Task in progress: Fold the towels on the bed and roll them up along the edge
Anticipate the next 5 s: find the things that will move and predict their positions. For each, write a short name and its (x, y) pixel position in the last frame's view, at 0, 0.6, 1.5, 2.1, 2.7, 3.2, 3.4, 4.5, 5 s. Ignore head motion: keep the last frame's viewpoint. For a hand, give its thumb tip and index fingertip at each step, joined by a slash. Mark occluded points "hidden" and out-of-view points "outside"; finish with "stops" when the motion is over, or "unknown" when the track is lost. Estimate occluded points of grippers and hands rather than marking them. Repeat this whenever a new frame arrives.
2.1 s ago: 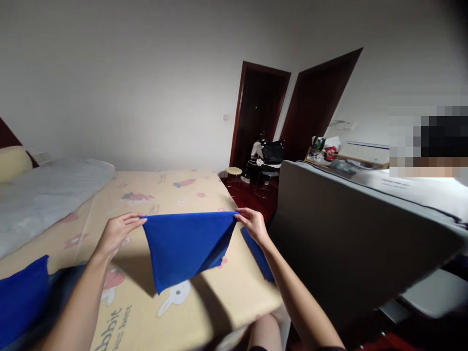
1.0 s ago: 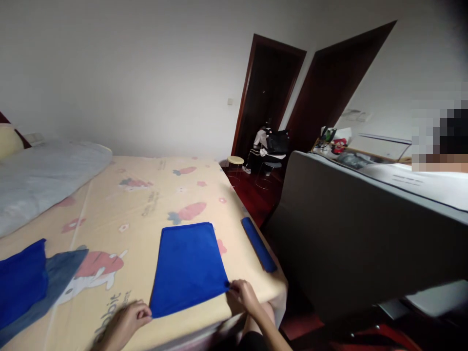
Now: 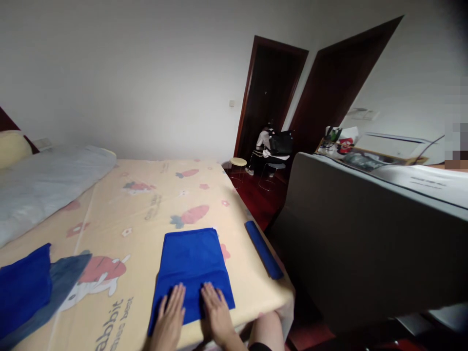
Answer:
blue towel: (192, 273) (191, 269) (192, 270) (192, 262) (191, 260) (191, 271) (191, 274) (191, 274) (190, 279)
left hand: (179, 310)/(185, 289) (184, 288)/(190, 271) (174, 256)/(174, 244) (176, 247)/(176, 237) (188, 279)/(192, 264) (178, 311)/(182, 289) (189, 315)/(193, 294) (150, 330)/(159, 320) (145, 324)/(151, 320)
right hand: (206, 305)/(200, 287) (199, 286)/(195, 271) (210, 246)/(213, 237) (207, 239)/(209, 231) (194, 275)/(192, 261) (224, 301)/(219, 282) (200, 315)/(195, 298) (230, 302)/(223, 302) (235, 302)/(227, 301)

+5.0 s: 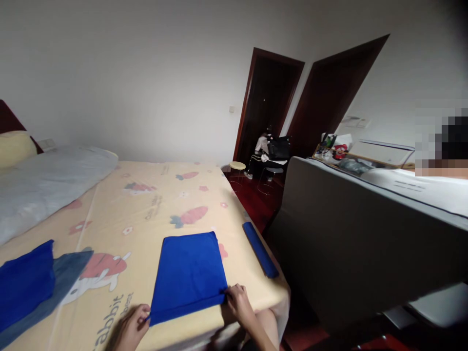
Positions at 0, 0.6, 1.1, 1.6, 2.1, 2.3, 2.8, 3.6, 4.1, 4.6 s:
blue towel: (189, 276) (190, 273) (190, 276) (190, 278) (190, 276) (190, 273) (189, 268) stops
left hand: (145, 318)/(151, 315) (169, 310)/(160, 310) (182, 313)/(184, 303) (146, 323)/(156, 314) (148, 328)/(154, 320) (149, 315)/(153, 314) (177, 305)/(184, 295) (174, 310)/(178, 290) (178, 307)/(184, 289) (183, 300)/(187, 283)
right hand: (232, 299)/(225, 298) (212, 301)/(216, 298) (205, 314)/(200, 307) (229, 307)/(222, 301) (230, 304)/(224, 301) (227, 295)/(223, 292) (205, 298)/(198, 295) (212, 296)/(210, 282) (209, 294)/(207, 280) (203, 291)/(200, 279)

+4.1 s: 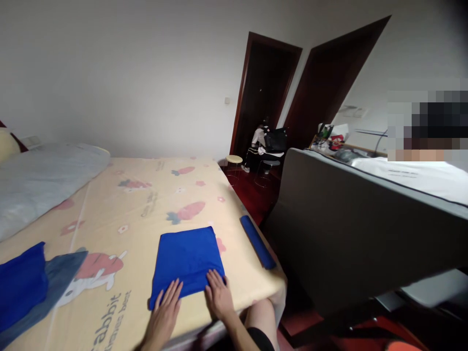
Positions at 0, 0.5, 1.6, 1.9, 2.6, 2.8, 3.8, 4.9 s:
left hand: (176, 303)/(182, 284) (182, 296)/(186, 279) (162, 309)/(168, 295) (155, 303)/(164, 293) (177, 315)/(187, 291) (183, 304)/(186, 284) (162, 292)/(170, 280) (169, 285)/(172, 268)
right hand: (207, 289)/(205, 275) (201, 286)/(198, 274) (226, 294)/(214, 282) (224, 283)/(216, 279) (202, 309)/(196, 286) (200, 294)/(198, 278) (222, 275)/(215, 269) (206, 272)/(204, 261)

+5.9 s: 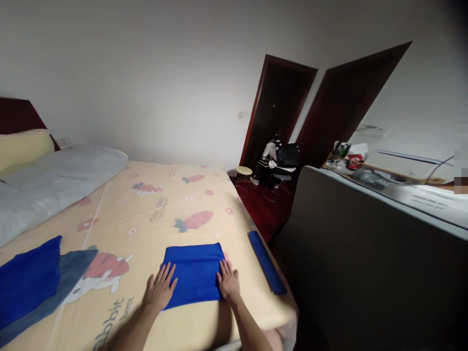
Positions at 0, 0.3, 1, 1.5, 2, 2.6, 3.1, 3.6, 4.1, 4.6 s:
blue towel: (193, 275) (193, 274) (193, 290) (192, 287) (192, 285) (191, 285) (191, 287) (189, 288) (190, 288) (192, 284)
left hand: (176, 278)/(176, 265) (180, 302)/(188, 286) (159, 313)/(167, 307) (186, 313)/(189, 294) (187, 304)/(192, 286) (186, 296)/(191, 280) (173, 294)/(183, 280) (161, 279)/(164, 276) (163, 267)/(163, 269) (183, 284)/(186, 270)
right hand: (216, 273)/(218, 262) (217, 296)/(210, 281) (228, 307)/(222, 303) (201, 309)/(198, 292) (196, 303)/(193, 287) (199, 294)/(196, 279) (203, 290)/(197, 276) (217, 274)/(219, 262) (206, 290)/(204, 278) (198, 285)/(195, 271)

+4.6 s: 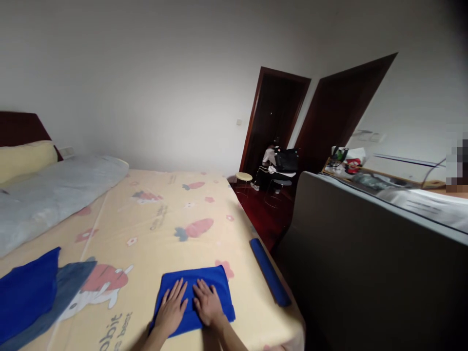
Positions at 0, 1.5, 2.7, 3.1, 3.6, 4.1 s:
left hand: (183, 298)/(185, 282) (186, 320)/(190, 301) (170, 310)/(170, 294) (187, 304)/(191, 289) (168, 298)/(171, 284) unknown
right hand: (198, 298)/(195, 283) (197, 316)/(195, 299) (215, 294)/(214, 284) (194, 303)/(191, 289) (217, 289)/(217, 277) (223, 311)/(214, 298)

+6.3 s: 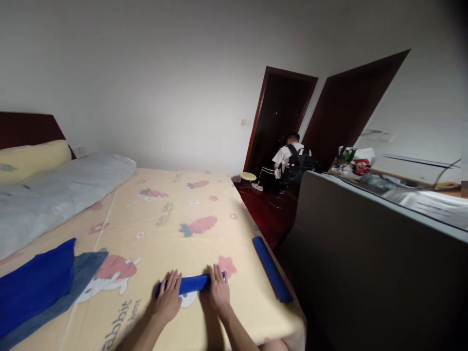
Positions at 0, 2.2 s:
blue towel: (192, 284) (215, 307)
right hand: (210, 285)/(207, 270) (223, 291)/(224, 278)

